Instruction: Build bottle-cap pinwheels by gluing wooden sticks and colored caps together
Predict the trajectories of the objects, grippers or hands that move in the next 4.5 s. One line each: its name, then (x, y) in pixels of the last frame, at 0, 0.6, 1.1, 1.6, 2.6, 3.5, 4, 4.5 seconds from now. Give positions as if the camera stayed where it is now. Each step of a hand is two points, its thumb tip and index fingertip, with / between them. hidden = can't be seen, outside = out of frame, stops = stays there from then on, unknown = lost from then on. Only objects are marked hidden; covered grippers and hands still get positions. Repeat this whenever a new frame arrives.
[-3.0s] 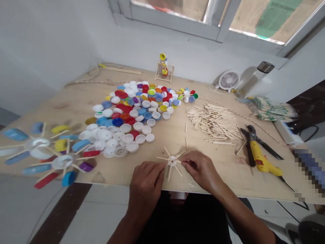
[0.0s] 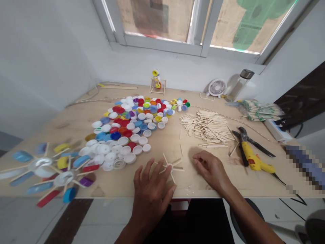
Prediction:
short wooden stick: (181, 150) (181, 150) (181, 150) (181, 150) (180, 148) (183, 182) hidden hidden
left hand: (171, 183)/(172, 169) (171, 183)/(173, 169) (175, 184)/(173, 168) (174, 184)/(173, 169) (166, 180)/(164, 180) (172, 189)/(183, 181) (165, 187)/(171, 184) (166, 185)/(170, 181)
right hand: (196, 161)/(193, 163) (186, 171)/(184, 174) (185, 172)/(183, 175) (186, 170)/(184, 174) (182, 152)/(184, 152) (188, 186)/(188, 191) (247, 159)/(244, 154) (259, 167)/(251, 154)

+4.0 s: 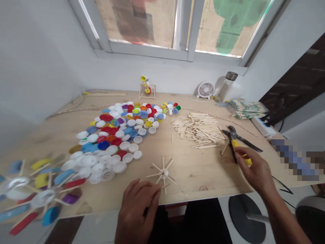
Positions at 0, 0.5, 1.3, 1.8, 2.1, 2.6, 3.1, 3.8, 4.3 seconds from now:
yellow hot glue gun: (242, 152) (239, 153) (191, 213) (188, 207) (188, 207) (189, 206) (190, 204) (228, 170) (242, 152)
left hand: (156, 194)/(162, 190) (156, 192)/(161, 187) (157, 188)/(160, 187) (155, 188)/(159, 187) (156, 187)/(159, 187) (155, 187)/(159, 186) (155, 187)/(159, 187) (154, 188)/(154, 188) unknown
right hand: (235, 157)/(233, 152) (248, 162)/(241, 151) (193, 214)/(189, 211) (187, 199)/(190, 209) (187, 198)/(191, 207) (186, 198)/(191, 206) (190, 193)/(192, 203) (226, 170)/(222, 164) (245, 154)/(241, 150)

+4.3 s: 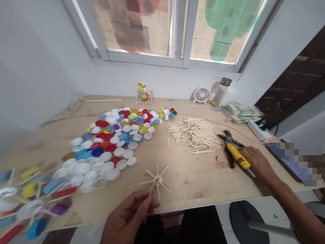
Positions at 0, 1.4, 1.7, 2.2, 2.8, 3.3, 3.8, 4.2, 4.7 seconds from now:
short wooden stick: hidden (175, 179) (165, 178) (164, 179) (164, 180) (164, 180) (164, 181) (165, 180) (169, 178)
right hand: (241, 159)/(237, 155) (171, 184)/(172, 190) (168, 180)/(168, 184) (167, 180)/(165, 183) (166, 180)/(163, 183) (166, 180)/(165, 185) (167, 181)/(167, 186) (167, 181)/(168, 186) (178, 179)/(177, 182)

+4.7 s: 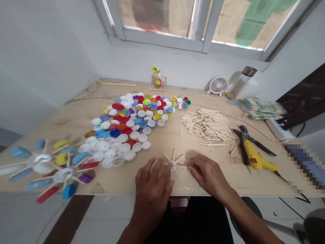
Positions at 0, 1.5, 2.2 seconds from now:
left hand: (167, 179)/(171, 166) (171, 182)/(174, 165) (160, 180)/(164, 171)
right hand: (191, 167)/(190, 170) (202, 169)/(196, 168) (262, 165)/(258, 157)

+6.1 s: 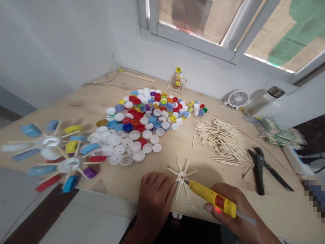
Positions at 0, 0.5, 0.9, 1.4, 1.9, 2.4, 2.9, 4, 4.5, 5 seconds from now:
yellow hot glue gun: (212, 197) (207, 195) (205, 190) (210, 191) (210, 198) (205, 194) (209, 192) (243, 209) (220, 209) (257, 191)
right hand: (204, 204)/(216, 209) (201, 202)/(213, 206) (200, 195)/(211, 201) (204, 196)/(215, 201) (204, 204)/(216, 209) (199, 199)/(212, 204) (203, 198)/(216, 203) (229, 211)/(235, 216) (211, 209)/(216, 211) unknown

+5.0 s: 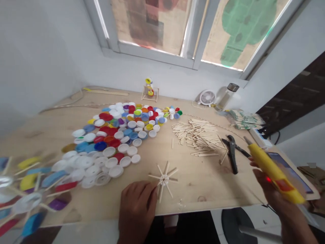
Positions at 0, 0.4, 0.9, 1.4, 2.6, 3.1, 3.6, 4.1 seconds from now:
yellow hot glue gun: (227, 171) (243, 159) (238, 157) stops
translucent bottle cap: (102, 180) (102, 180) (102, 180) (102, 179) (162, 182) stops
left hand: (154, 191)/(157, 186) (155, 190)/(159, 185) (152, 192)/(159, 189) (104, 186)/(102, 175) (162, 183)/(165, 170) (163, 182)/(169, 166) (144, 193)/(144, 181) (151, 193)/(156, 186)

